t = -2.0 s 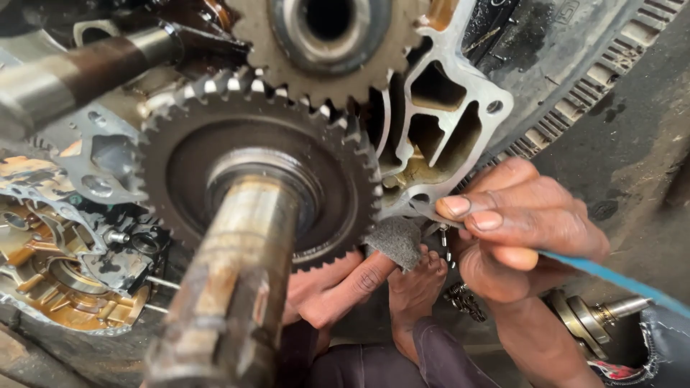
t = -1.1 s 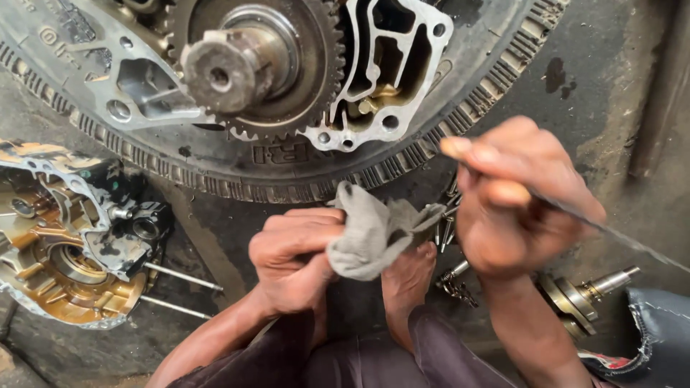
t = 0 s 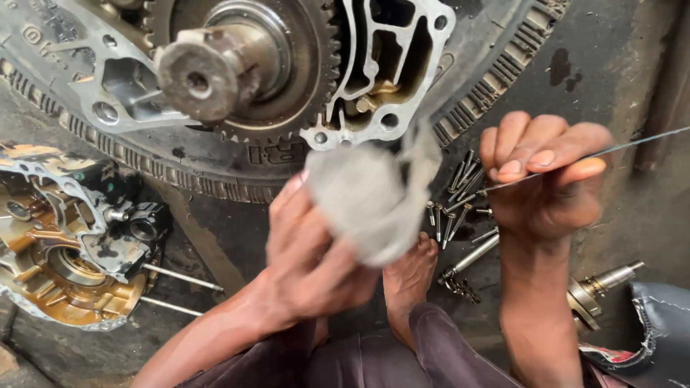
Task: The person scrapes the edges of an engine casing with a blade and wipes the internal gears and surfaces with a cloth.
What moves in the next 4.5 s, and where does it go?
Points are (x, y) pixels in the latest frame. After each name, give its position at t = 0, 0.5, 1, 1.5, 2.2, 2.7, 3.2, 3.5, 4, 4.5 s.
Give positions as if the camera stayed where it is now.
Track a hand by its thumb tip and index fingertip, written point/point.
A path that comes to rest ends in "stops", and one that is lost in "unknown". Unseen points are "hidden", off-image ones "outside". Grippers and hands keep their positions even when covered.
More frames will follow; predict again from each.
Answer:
blue hacksaw blade: (593, 154) (617, 181) (629, 207) (570, 197) (496, 244) (476, 245) (535, 195) (487, 262) (498, 235) (601, 269)
grey stained cloth: (372, 196) (413, 134) (274, 218) (324, 192) (306, 199) (310, 203) (308, 202) (305, 201) (306, 201) (284, 210)
left hand: (380, 228)/(378, 207) (397, 197)/(410, 159) (255, 250)/(255, 225) (322, 180)/(340, 161) (330, 233)/(343, 221) (336, 239)/(348, 225) (334, 238)/(348, 223) (340, 238)/(349, 223) (341, 237)/(349, 227) (307, 254)/(305, 240)
right hand: (605, 173)/(542, 173) (623, 193)/(562, 188) (636, 213)/(582, 206) (575, 207)/(531, 199) (416, 182)/(435, 159) (407, 192)/(426, 166) (457, 206)/(460, 171) (375, 200)/(395, 172) (412, 167)/(437, 156) (574, 239)/(560, 223)

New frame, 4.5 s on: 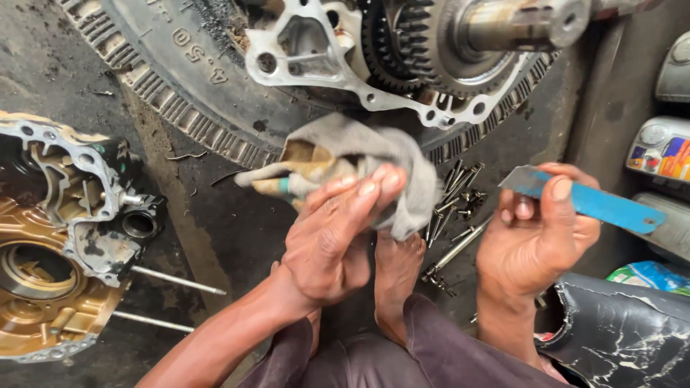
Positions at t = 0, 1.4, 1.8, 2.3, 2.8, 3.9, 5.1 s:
blue hacksaw blade: (584, 200) (594, 200) (606, 193) (591, 190) (600, 179) (617, 186) (604, 191)
grey stained cloth: (350, 162) (344, 124) (284, 102) (315, 120) (372, 122) (122, 94) (257, 58)
left hand: (361, 210)/(383, 183) (419, 118)/(456, 91) (240, 84)/(256, 52) (431, 141)/(487, 56) (493, 113)/(573, 34) (25, 70)/outside outside
right hand: (568, 181)/(549, 178) (575, 182)/(558, 173) (587, 178)/(564, 174) (571, 174)/(555, 167) (576, 165)/(560, 156) (599, 169)/(575, 164) (581, 173)/(563, 167)

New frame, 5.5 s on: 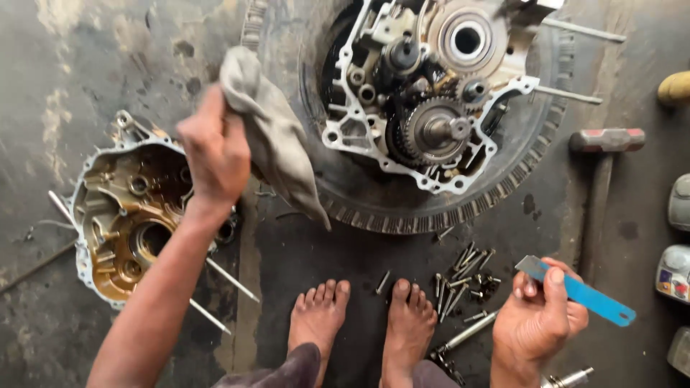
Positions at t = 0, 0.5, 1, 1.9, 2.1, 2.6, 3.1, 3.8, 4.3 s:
blue hacksaw blade: (577, 291) (586, 296) (536, 215) (414, 19) (419, 29) (408, 43) (399, 30) (395, 17) (394, 21)
grey stained cloth: (275, 135) (314, 153) (303, 152) (256, 120) (254, 118) (253, 109) (253, 100) (248, 108) (248, 105)
left hand: (244, 108)/(258, 92) (341, 71)/(327, 33) (304, 65)/(320, 42) (336, 81)/(324, 56) (336, 83)/(326, 57) (340, 72)/(324, 51) (332, 69)/(320, 55) (325, 62)/(319, 40) (325, 63)/(312, 37)

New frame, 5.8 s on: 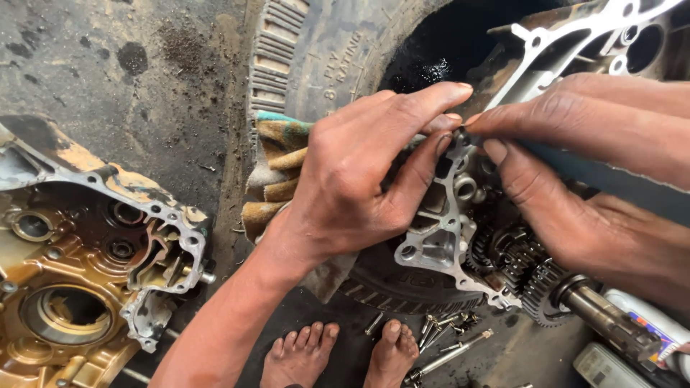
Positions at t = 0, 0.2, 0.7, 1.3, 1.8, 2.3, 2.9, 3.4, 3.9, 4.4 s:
blue hacksaw blade: (604, 172) (601, 170) (643, 166) (617, 205) (640, 178) (674, 191) (634, 139) (637, 136) (669, 264) (511, 295)
grey stained cloth: (282, 183) (271, 188) (266, 201) (261, 206) (265, 196) (262, 201) (307, 239) (343, 247) (333, 255) (307, 251)
left hand: (451, 129)/(454, 85) (438, 137)/(450, 84) (425, 140)/(438, 105) (423, 139)/(436, 102) (429, 139)/(443, 105) (425, 137)/(439, 106) (430, 137)/(452, 112) (439, 139)/(453, 135) (440, 145)/(452, 138) (425, 151)/(439, 139)
right hand: (479, 145)/(469, 119) (485, 142)/(487, 119) (514, 126)/(511, 107) (479, 151)/(483, 125) (496, 128)/(496, 123) (526, 140)/(526, 114) (512, 166)/(501, 137) (531, 150)/(523, 133) (556, 307)/(577, 168) (474, 317)/(526, 219)

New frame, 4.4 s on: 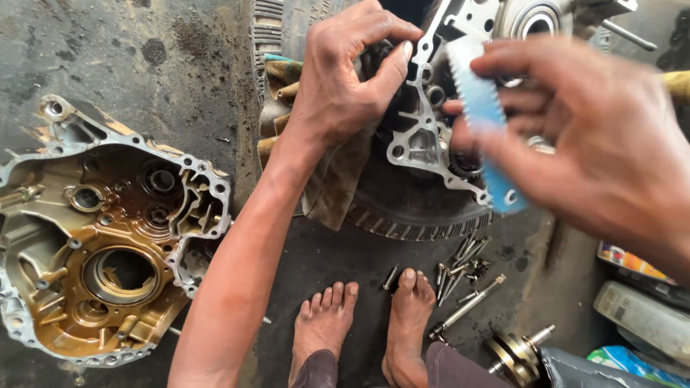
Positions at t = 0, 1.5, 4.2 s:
blue hacksaw blade: (485, 121) (451, 107) hidden
grey stained cloth: (321, 162) (319, 160) (346, 144)
left hand: (400, 48)/(408, 34) (397, 50)/(403, 35) (391, 31)/(372, 38)
right hand: (461, 145)/(482, 58) (440, 78)/(444, 35) unknown

